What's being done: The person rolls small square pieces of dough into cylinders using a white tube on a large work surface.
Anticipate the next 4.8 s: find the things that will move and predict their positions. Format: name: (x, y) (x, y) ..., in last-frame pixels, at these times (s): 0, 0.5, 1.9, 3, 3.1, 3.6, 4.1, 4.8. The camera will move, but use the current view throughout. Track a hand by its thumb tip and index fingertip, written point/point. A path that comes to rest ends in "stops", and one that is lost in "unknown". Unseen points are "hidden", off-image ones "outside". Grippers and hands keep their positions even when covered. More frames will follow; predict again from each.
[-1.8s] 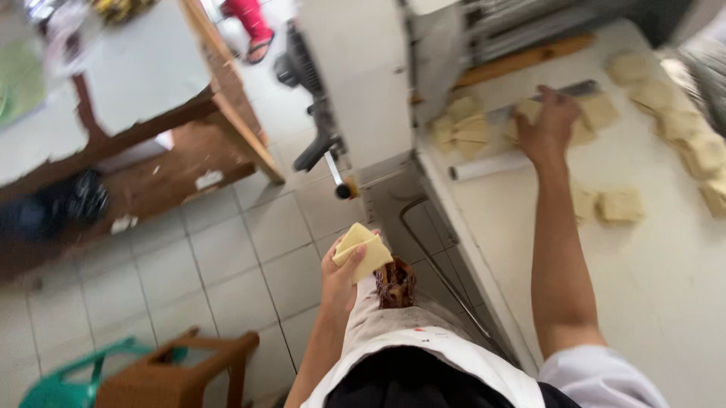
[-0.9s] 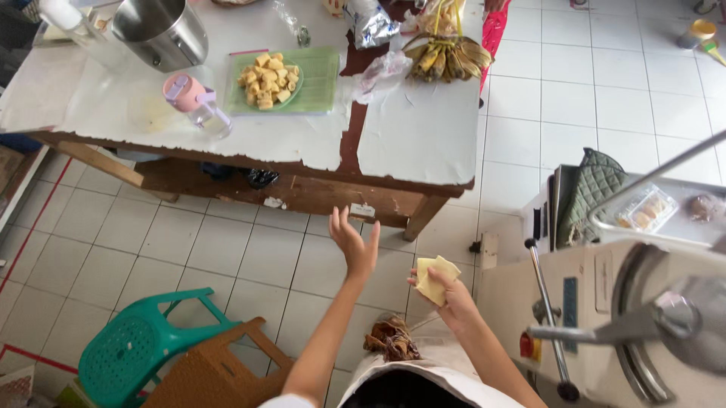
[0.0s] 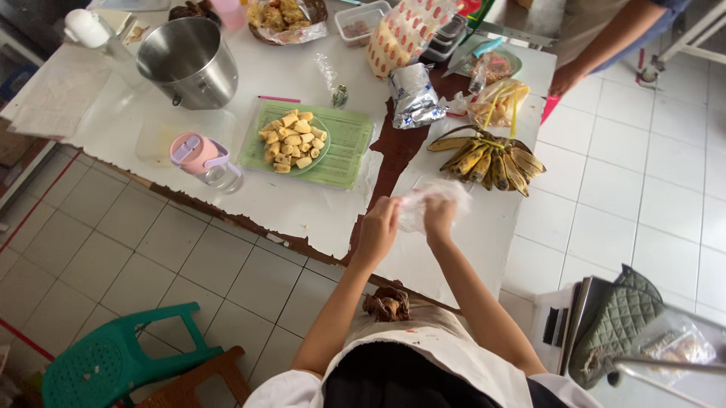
bunch of thin dough pieces: (412, 235) (387, 197) (374, 255) hidden hidden hidden hidden hidden
clear plastic bag: (431, 204) (380, 190) (414, 284) hidden hidden hidden (512, 213) (512, 213)
left hand: (398, 208)/(399, 200) (358, 180)/(355, 179) (397, 300)/(390, 263) outside outside outside outside outside
right hand: (431, 196)/(431, 195) (398, 209)/(413, 191) outside outside outside outside outside outside

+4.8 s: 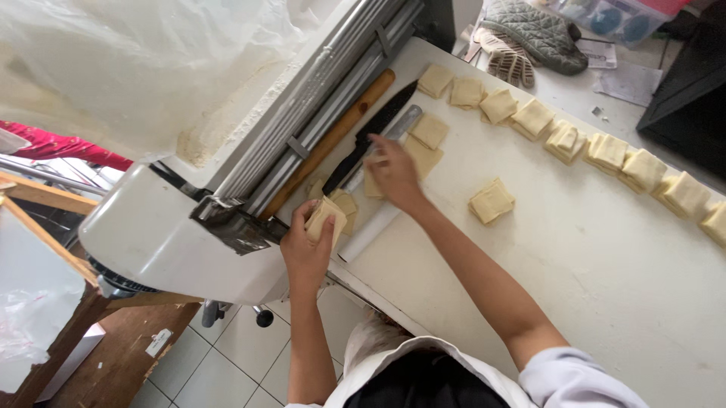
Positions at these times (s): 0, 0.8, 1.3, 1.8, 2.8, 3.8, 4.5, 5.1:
white tube: (374, 227) (374, 227) (374, 227) (402, 253) (597, 371) (635, 400) (477, 268) (471, 277)
stack of dough squares: (326, 220) (343, 212) (343, 201) (342, 160) (323, 157) stops
stack of dough squares: (491, 201) (484, 213) (370, 127) stops
dough square: hidden hidden hidden hidden hidden (518, 280) (492, 277) (469, 275)
small stack of dough squares: (429, 130) (429, 130) (429, 130) (429, 130) (416, 143) (567, 277) stops
left hand: (329, 218)/(314, 203) (352, 208)/(340, 192) (347, 199)/(339, 184) (341, 152)/(329, 137) (417, 138)/(399, 122) (514, 280)/(515, 272) (475, 245)/(482, 216) (461, 303)/(461, 236)
right hand: (374, 164)/(374, 139) (469, 191)/(491, 197) (376, 122)/(387, 104) (388, 269)/(398, 240) (592, 363)/(573, 357) (622, 375)/(612, 373) (489, 257)/(498, 229) (474, 289)/(511, 265)

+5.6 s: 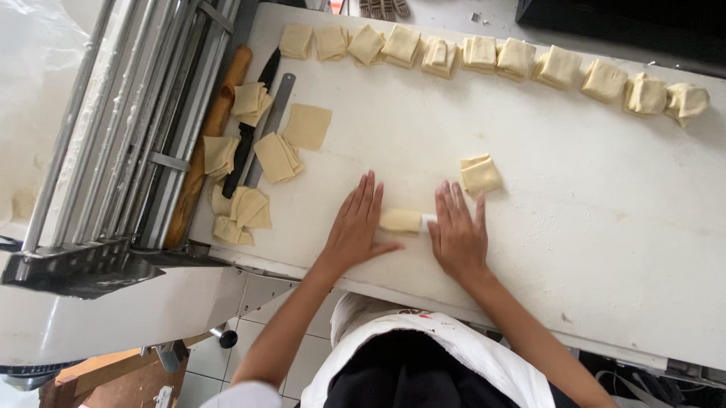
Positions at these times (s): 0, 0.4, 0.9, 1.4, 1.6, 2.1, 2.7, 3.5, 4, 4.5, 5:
white tube: (405, 221) (403, 192) (394, 216) (396, 254) (395, 263) (397, 222) (395, 202) (391, 178) (389, 194) (389, 153) (387, 205)
dough square: (400, 220) (399, 208) (407, 216) (425, 218) (412, 217) (398, 207) (396, 206) (400, 192) (404, 210) (391, 197) (388, 199)
left hand: (404, 249)/(378, 183) (400, 178)/(395, 141) (397, 223)/(406, 209) (424, 225)/(417, 217) (404, 202)/(395, 198) (371, 202)/(372, 173) (381, 192)/(373, 156) (385, 185)/(377, 179) (396, 212)/(393, 208) (406, 244)/(392, 224) (374, 186)/(364, 151)
right hand: (429, 222)/(439, 190) (419, 178)/(429, 147) (418, 236)/(421, 212) (408, 269)/(417, 247) (413, 274)/(418, 252) (417, 231)/(420, 203) (417, 186)/(423, 152) (411, 207)/(403, 185) (412, 205)/(408, 189) (406, 151)/(425, 167) (404, 212)/(403, 177)

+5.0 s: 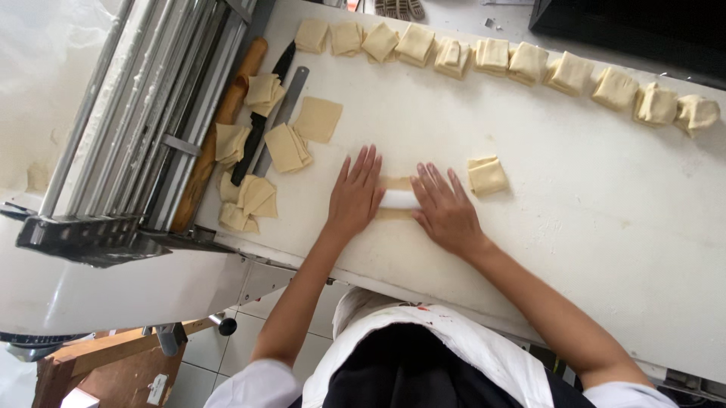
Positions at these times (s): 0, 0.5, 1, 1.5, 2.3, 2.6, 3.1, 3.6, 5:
white tube: (397, 199) (395, 223) (402, 232) (395, 244) (395, 244) (395, 244) (395, 244) (399, 251) (411, 232)
dough square: (397, 196) (403, 213) (411, 224) (392, 197) (338, 60) (332, 77) (323, 82) stops
dough square: hidden hidden hidden hidden hidden hidden (485, 171) (513, 176) (415, 209)
left hand: (385, 182)/(377, 148) (383, 205)/(368, 198) (414, 225)/(394, 211) (413, 170)/(399, 175) (293, 91)/(294, 98) (327, 92)/(320, 82) (427, 226)/(426, 204) (395, 266)/(387, 242) (401, 249)/(392, 214)
right hand: (412, 210)/(414, 175) (420, 233)/(436, 199) (424, 253)/(441, 233) (410, 217)/(417, 178) (330, 82)/(326, 78) (361, 125)/(358, 113) (486, 186)/(495, 158) (528, 176)/(531, 171) (445, 248)/(447, 216)

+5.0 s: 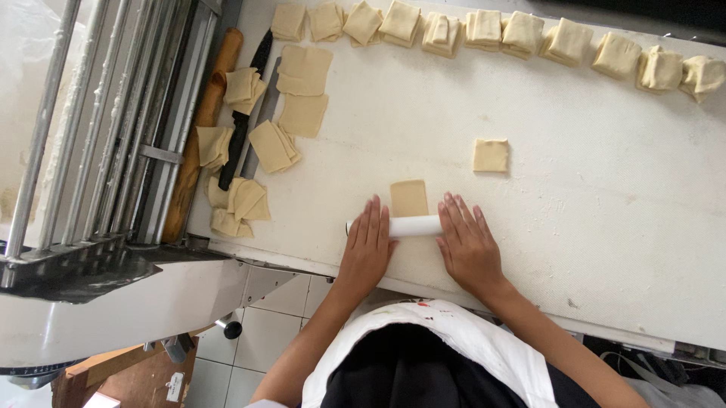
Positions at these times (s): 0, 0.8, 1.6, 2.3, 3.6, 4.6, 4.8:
white tube: (405, 227) (499, 192) (391, 199) (392, 199) (389, 178) (399, 204) (395, 203)
dough square: (408, 201) (423, 223) (392, 195) (393, 194) (388, 180) (399, 203) (399, 202)
left hand: (397, 242)/(385, 207) (428, 213)/(416, 206) (382, 169)/(373, 137) (379, 185)/(364, 150) (377, 144)/(370, 125) (383, 192)/(376, 164) (379, 186)/(372, 157)
right hand: (442, 238)/(442, 206) (484, 221)/(496, 219) (401, 183)/(410, 160) (410, 184)/(405, 153) (403, 189)/(410, 173) (419, 221)/(419, 214) (423, 184)/(418, 159)

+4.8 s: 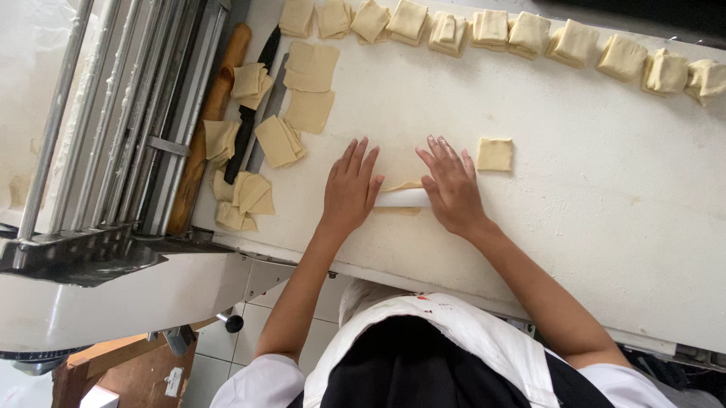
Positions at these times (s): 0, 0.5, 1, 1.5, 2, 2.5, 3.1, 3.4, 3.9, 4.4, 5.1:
white tube: (397, 198) (394, 229) (390, 210) (387, 232) (390, 246) (390, 246) (394, 248) (422, 239) (430, 180) (428, 215) (428, 235)
dough square: (400, 197) (398, 228) (411, 206) (400, 194) (375, 138) (352, 74) stops
small stack of dough squares: (495, 154) (495, 154) (495, 154) (495, 154) (495, 154) (495, 154) (486, 175) (434, 199) (433, 182) (433, 214) (443, 218)
left hand: (382, 181)/(375, 152) (397, 239)/(367, 177) (406, 218)/(400, 200) (420, 177)/(404, 173) (372, 100)/(368, 103) (313, 78)/(313, 81) (378, 264)/(378, 239) (397, 251)/(397, 225) (416, 160)/(401, 126) (437, 246)/(399, 183) (441, 211)/(439, 201)
right hand: (425, 180)/(420, 155) (418, 217)/(433, 179) (429, 216)/(428, 195) (426, 244)/(440, 202) (387, 126)/(376, 124) (329, 126)/(330, 112) (488, 175)/(497, 169) (443, 194)/(452, 191) (449, 149)/(447, 124) (455, 213)/(460, 179) (451, 250)/(456, 226)

